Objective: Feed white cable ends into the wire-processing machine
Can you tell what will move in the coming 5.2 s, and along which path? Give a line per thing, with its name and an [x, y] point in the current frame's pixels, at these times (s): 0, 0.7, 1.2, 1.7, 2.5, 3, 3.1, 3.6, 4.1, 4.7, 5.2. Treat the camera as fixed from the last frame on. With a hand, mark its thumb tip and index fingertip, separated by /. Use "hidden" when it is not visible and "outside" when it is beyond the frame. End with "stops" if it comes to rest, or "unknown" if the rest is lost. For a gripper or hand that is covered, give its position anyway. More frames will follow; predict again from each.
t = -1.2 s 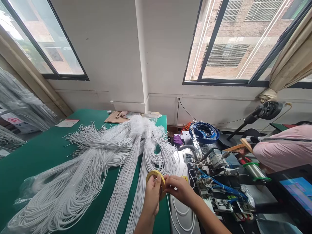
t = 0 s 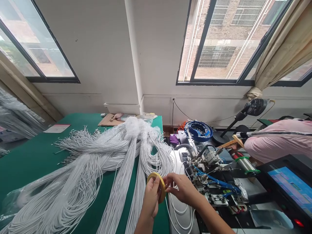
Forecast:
yellow tape roll: [156, 185] [158, 185] [167, 185] [168, 191] [193, 213] outside outside outside outside [169, 227] [170, 228]
left hand: [160, 176]/[163, 176] [157, 174]/[162, 175] [170, 188]/[171, 191] [165, 191]/[169, 196] [198, 217]/[195, 213] outside outside outside outside outside outside
right hand: [167, 188]/[166, 184] [168, 184]/[166, 188] [172, 178]/[171, 179] [173, 186]/[173, 181] [208, 210]/[211, 210] outside outside outside outside outside outside

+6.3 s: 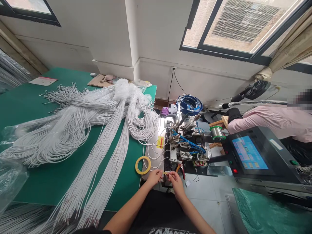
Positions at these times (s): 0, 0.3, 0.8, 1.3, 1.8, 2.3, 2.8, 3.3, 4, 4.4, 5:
left hand: [164, 170]/[163, 175] [165, 170]/[164, 175] [165, 170]/[163, 174] [165, 170]/[163, 173] [165, 170]/[163, 174] [165, 170]/[163, 174] [164, 170]/[163, 174] [164, 172]/[163, 175] [164, 173]/[163, 177] [161, 175]/[162, 173] [168, 175]/[168, 178]
right hand: [170, 174]/[169, 174] [170, 173]/[170, 173] [171, 175]/[170, 175] [170, 176]/[168, 176] [171, 177]/[167, 177] [169, 182]/[164, 173] [171, 173]/[168, 169] [168, 171]/[167, 172] [170, 173]/[167, 172] [170, 180]/[166, 173] [173, 187]/[166, 173]

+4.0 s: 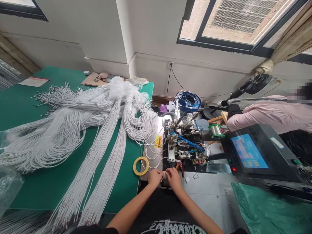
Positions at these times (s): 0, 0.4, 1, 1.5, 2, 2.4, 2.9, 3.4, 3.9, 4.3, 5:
yellow tape roll: [141, 166] [141, 166] [141, 166] [141, 166] [141, 166] [141, 166] [141, 165] [141, 165] [151, 166] [159, 168] [164, 170]
left hand: [163, 173]/[162, 177] [159, 176]/[161, 173] [167, 175]/[167, 178] [166, 171]/[164, 175] [166, 171]/[162, 176] [167, 171]/[162, 174] [149, 168]/[149, 169] [142, 175]/[144, 173] [153, 176]/[153, 170] [163, 180]/[162, 172] [170, 182]/[169, 177]
right hand: [168, 172]/[166, 172] [169, 180]/[164, 173] [172, 186]/[165, 173] [172, 187]/[166, 174] [175, 184]/[170, 178] [176, 183]/[172, 178] [173, 185]/[166, 178] unknown

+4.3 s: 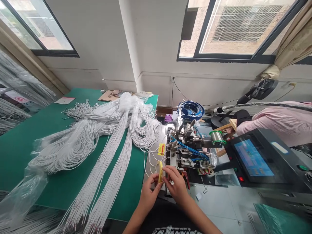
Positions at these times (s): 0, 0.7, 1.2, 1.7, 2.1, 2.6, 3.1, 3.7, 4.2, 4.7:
yellow tape roll: [159, 173] [164, 174] [167, 175] [169, 175] [168, 176] [168, 174] [170, 175] [172, 174] [172, 175] [169, 175]
left hand: [161, 183]/[161, 176] [168, 185]/[167, 181] [172, 186]/[172, 183] [174, 186]/[174, 183] [175, 188]/[174, 185] [174, 185]/[173, 181] [178, 187]/[176, 185] [180, 186]/[179, 183] [181, 187]/[180, 184] [178, 183]/[176, 179]
right hand: [165, 176]/[162, 170] [171, 177]/[168, 169] [176, 178]/[173, 168] [178, 178]/[177, 167] [179, 176]/[175, 170] [179, 178]/[176, 172] [182, 178]/[178, 174] [184, 181]/[182, 172] [185, 178]/[181, 173] [181, 179]/[179, 176]

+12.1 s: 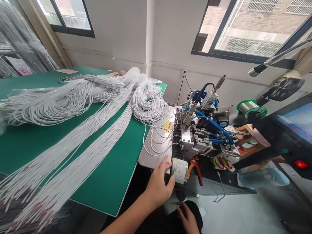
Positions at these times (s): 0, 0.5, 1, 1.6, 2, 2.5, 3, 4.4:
short strip of yellow tape: [175, 204] [201, 191] [190, 186] [183, 179] [169, 165] stops
left hand: [171, 177]/[167, 155] [167, 184]/[169, 161] [171, 183]/[168, 165] [170, 179]/[170, 163] [162, 176]/[167, 166] [169, 170]/[168, 165] [167, 166]/[169, 167] [168, 166]/[168, 171]
right hand: [178, 205]/[178, 205] [208, 194]/[211, 195] [197, 183]/[199, 183] [189, 173]/[192, 174] [169, 159]/[173, 160] [169, 157]/[171, 157] [171, 157]/[172, 158] [171, 158]/[172, 159]

